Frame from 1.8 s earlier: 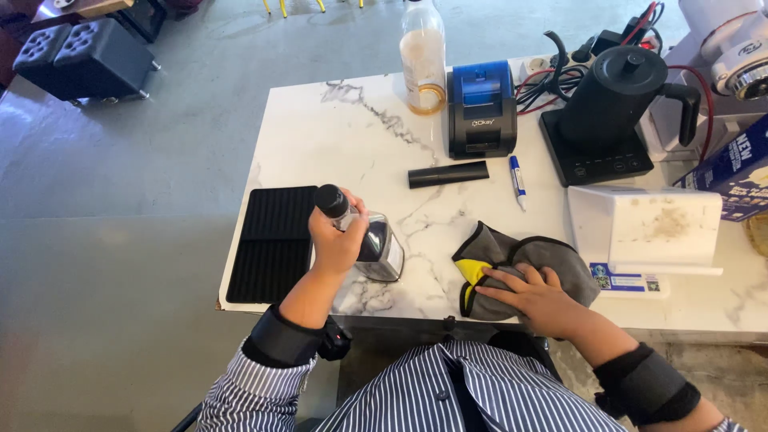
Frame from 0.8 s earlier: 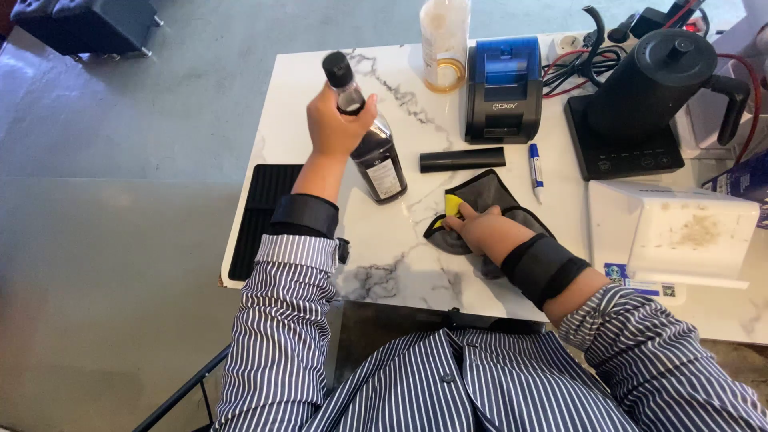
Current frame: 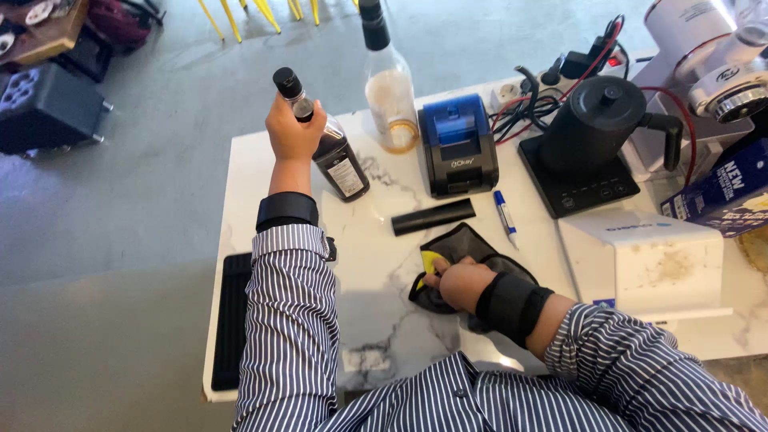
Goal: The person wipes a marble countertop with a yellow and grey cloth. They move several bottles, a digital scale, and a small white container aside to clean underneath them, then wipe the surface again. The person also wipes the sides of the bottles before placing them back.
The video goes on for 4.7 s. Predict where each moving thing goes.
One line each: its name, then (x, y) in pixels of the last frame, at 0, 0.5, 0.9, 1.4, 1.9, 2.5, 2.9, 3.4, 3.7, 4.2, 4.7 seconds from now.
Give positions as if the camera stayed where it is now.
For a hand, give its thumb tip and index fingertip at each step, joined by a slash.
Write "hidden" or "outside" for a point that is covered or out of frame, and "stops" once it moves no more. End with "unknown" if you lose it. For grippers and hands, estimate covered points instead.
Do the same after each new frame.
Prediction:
dark syrup bottle: (334, 154) (333, 124) (340, 115) stops
yellow and grey cloth: (462, 266) (457, 262) (458, 260) (455, 261) (451, 282) outside outside outside outside outside outside
nearly empty pale syrup bottle with pink tape: hidden hidden hidden hidden hidden outside outside outside outside (619, 327) (421, 327)
left hand: (317, 102)/(299, 90) (324, 67)/(294, 48) (329, 57)/(298, 40) (344, 92)/(301, 70) (412, 214)/(393, 160) (550, 260)/(558, 210) outside outside outside (711, 342)/(672, 336) (409, 302)/(401, 306)
right hand: (455, 296)/(425, 282) (455, 298)/(418, 276) (454, 298)/(418, 276) (457, 298)/(417, 274) (455, 309)/(418, 289) outside outside outside outside outside outside

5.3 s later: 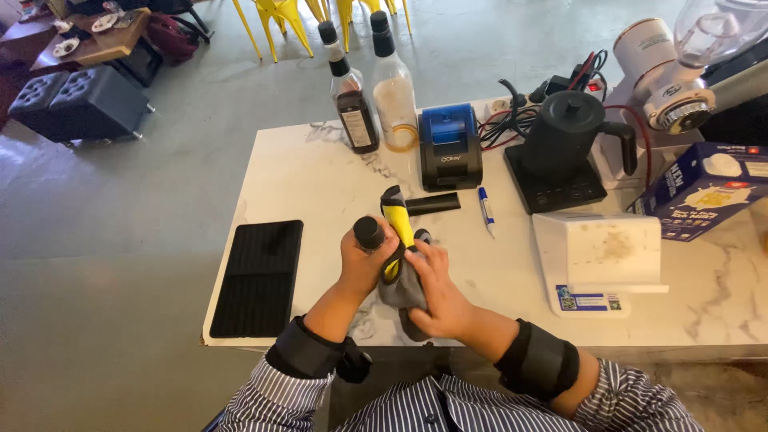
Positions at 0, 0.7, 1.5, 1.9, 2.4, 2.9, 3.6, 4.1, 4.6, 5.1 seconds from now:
yellow and grey cloth: (402, 264) (444, 307) (444, 271) (443, 277) (441, 283) (436, 281) (441, 278) (451, 285) outside outside
nearly empty pale syrup bottle with pink tape: (382, 250) (402, 290) (297, 158) (302, 115) (309, 115) (306, 118) (321, 105) stops
left hand: (396, 242)/(388, 237) (410, 275)/(405, 273) (287, 98)/(279, 100) (285, 56)/(274, 51) (292, 46)/(282, 43) (286, 48)/(280, 43) (284, 58)/(229, 42) (393, 121)/(355, 78) outside outside
right hand: (413, 308)/(409, 255) (433, 281)/(410, 264) (439, 288)/(414, 261) (442, 297)/(407, 267) (445, 296)/(408, 273) (443, 299)/(405, 274) (441, 296)/(406, 273) (491, 317)/(461, 269) outside outside

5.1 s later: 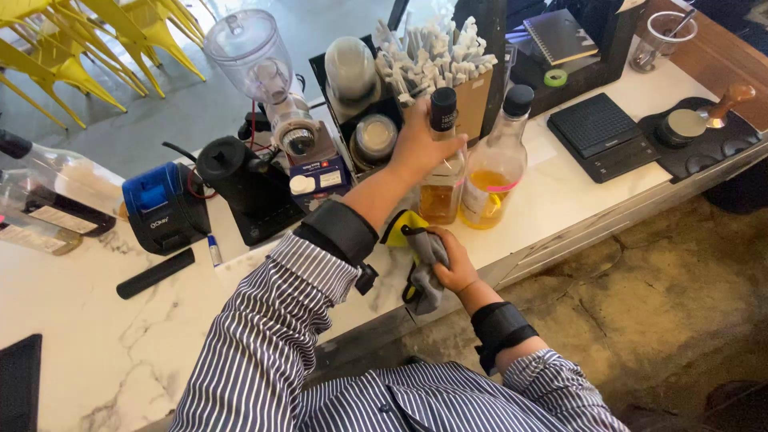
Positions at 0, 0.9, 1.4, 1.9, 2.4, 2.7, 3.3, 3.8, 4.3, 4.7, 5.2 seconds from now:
yellow and grey cloth: (420, 258) (418, 254) (126, 348) (140, 322) (132, 360) (174, 355) (183, 355) (179, 356) (129, 334) (411, 228) (426, 247)
amber syrup bottle with pink tape: (442, 180) (251, 300) (64, 358) (42, 361) (35, 373) (17, 333) (60, 222) (75, 209) (82, 209) stops
round yellow syrup bottle with pink tape: (493, 178) (493, 178) (493, 178) (493, 178) (493, 178) (493, 178) (493, 178) (493, 178) (493, 178) (493, 178) (504, 166)
left hand: (466, 139)/(443, 100) (171, 286)/(123, 282) outside outside outside outside (14, 175)/outside (35, 177)/(23, 152) (13, 265)/outside (150, 222)/(116, 193) (511, 153)/(494, 100)
right hand: (439, 261)/(430, 228) (436, 255)/(430, 232) (162, 351)/(145, 323) (134, 320)/(130, 315) (115, 341)/(106, 322) (185, 350)/(166, 334) (189, 366)/(164, 347) (183, 363)/(158, 348) (176, 346)/(145, 319) (427, 250)/(438, 225) (437, 238)/(430, 209)

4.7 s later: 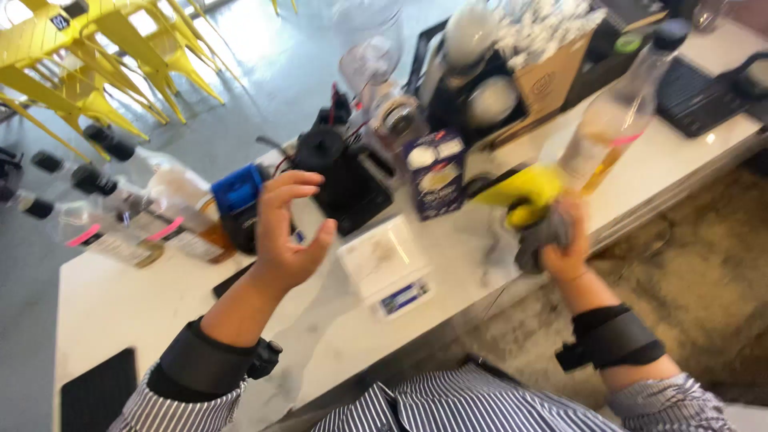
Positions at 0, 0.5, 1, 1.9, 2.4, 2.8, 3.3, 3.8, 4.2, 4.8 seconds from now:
yellow and grey cloth: (530, 214) (518, 238) (524, 238) (542, 215) (230, 326) (290, 341) (315, 350) (321, 339) (342, 337) (330, 341)
round yellow syrup bottle with pink tape: (606, 134) (604, 147) (616, 137) (226, 359) (206, 364) (200, 361) (187, 389) (171, 377) (146, 300) (154, 261)
left hand: (330, 219)/(309, 191) (629, 130)/(604, 80) (666, 118)/(648, 86) (219, 331)/(186, 323) (190, 350)/(161, 336) (179, 352)/(152, 332) (149, 396)/(142, 366) (154, 371)/(121, 348) (117, 265)/(71, 266) (115, 216)/(71, 224)
right hand: (551, 233)/(565, 207) (538, 225)/(526, 197) (534, 223)/(520, 196) (543, 228)/(551, 209) (247, 340)/(205, 309) (268, 336)/(256, 326) (255, 327)/(257, 328) (310, 360)/(281, 337) (337, 361)/(307, 332) (326, 363)/(296, 334)

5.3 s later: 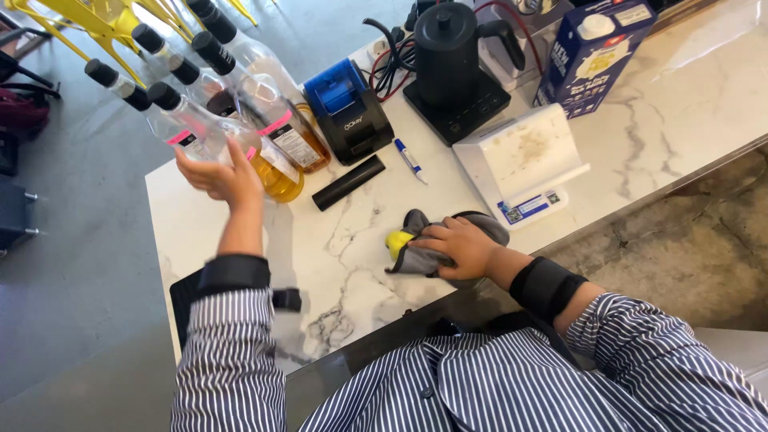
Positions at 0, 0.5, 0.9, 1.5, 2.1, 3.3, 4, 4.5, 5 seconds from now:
yellow and grey cloth: (432, 242) (498, 218) (644, 150) (721, 91) (482, 244) (511, 183) stops
white plastic stand: (524, 163) (524, 163) (531, 163) (469, 220) (372, 287) (363, 274) (404, 237) (408, 223) (408, 223)
blue and white marker: (409, 160) (409, 160) (409, 160) (409, 160) (409, 160) (415, 159) (621, 121) outside hidden
left hand: (237, 135)/(179, 141) (432, 201)/(410, 159) (537, 190)/(482, 147) (440, 238)/(432, 228) (341, 307)/(339, 297) (348, 293)/(351, 277) (364, 269)/(362, 260) unknown
right hand: (443, 272)/(412, 244) (544, 237)/(504, 223) (688, 171)/(656, 145) (726, 128)/(729, 106) (506, 267)/(476, 242) (429, 182)/(426, 177) (644, 128)/(642, 110) outside outside

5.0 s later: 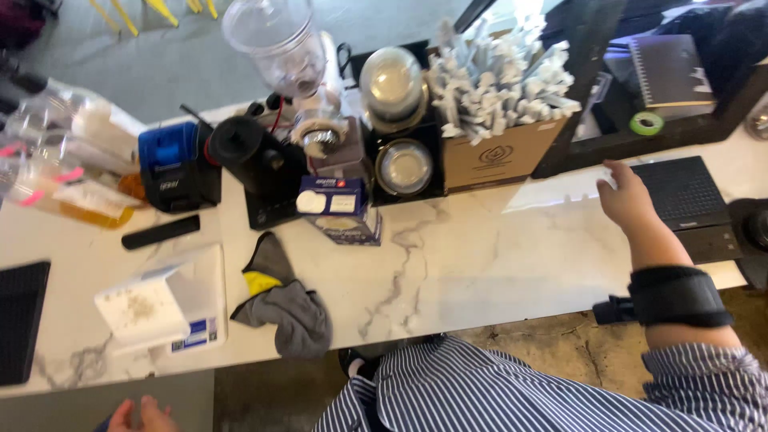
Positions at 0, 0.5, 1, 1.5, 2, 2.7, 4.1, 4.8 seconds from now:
yellow and grey cloth: (283, 300) (283, 300) (283, 300) (283, 300) (283, 300) (283, 300) (320, 320) (337, 303)
black remote control: (161, 232) (161, 232) (161, 232) (164, 230) (179, 227) (175, 236) (572, 179) (572, 179)
left hand: (145, 398)/(123, 404) (135, 337)/(109, 330) (166, 300)/(134, 276) (150, 309)/(118, 284) (156, 305)/(123, 282) (162, 301)/(131, 276) (313, 354)/(298, 325) (249, 332)/(243, 324)
right hand: (597, 181)/(608, 160) (417, 300)/(399, 292) (217, 232)/(206, 230) (218, 225)/(217, 215) (213, 227)/(225, 215) (196, 239)/(199, 228) (602, 190)/(602, 185) (359, 356)/(339, 296)

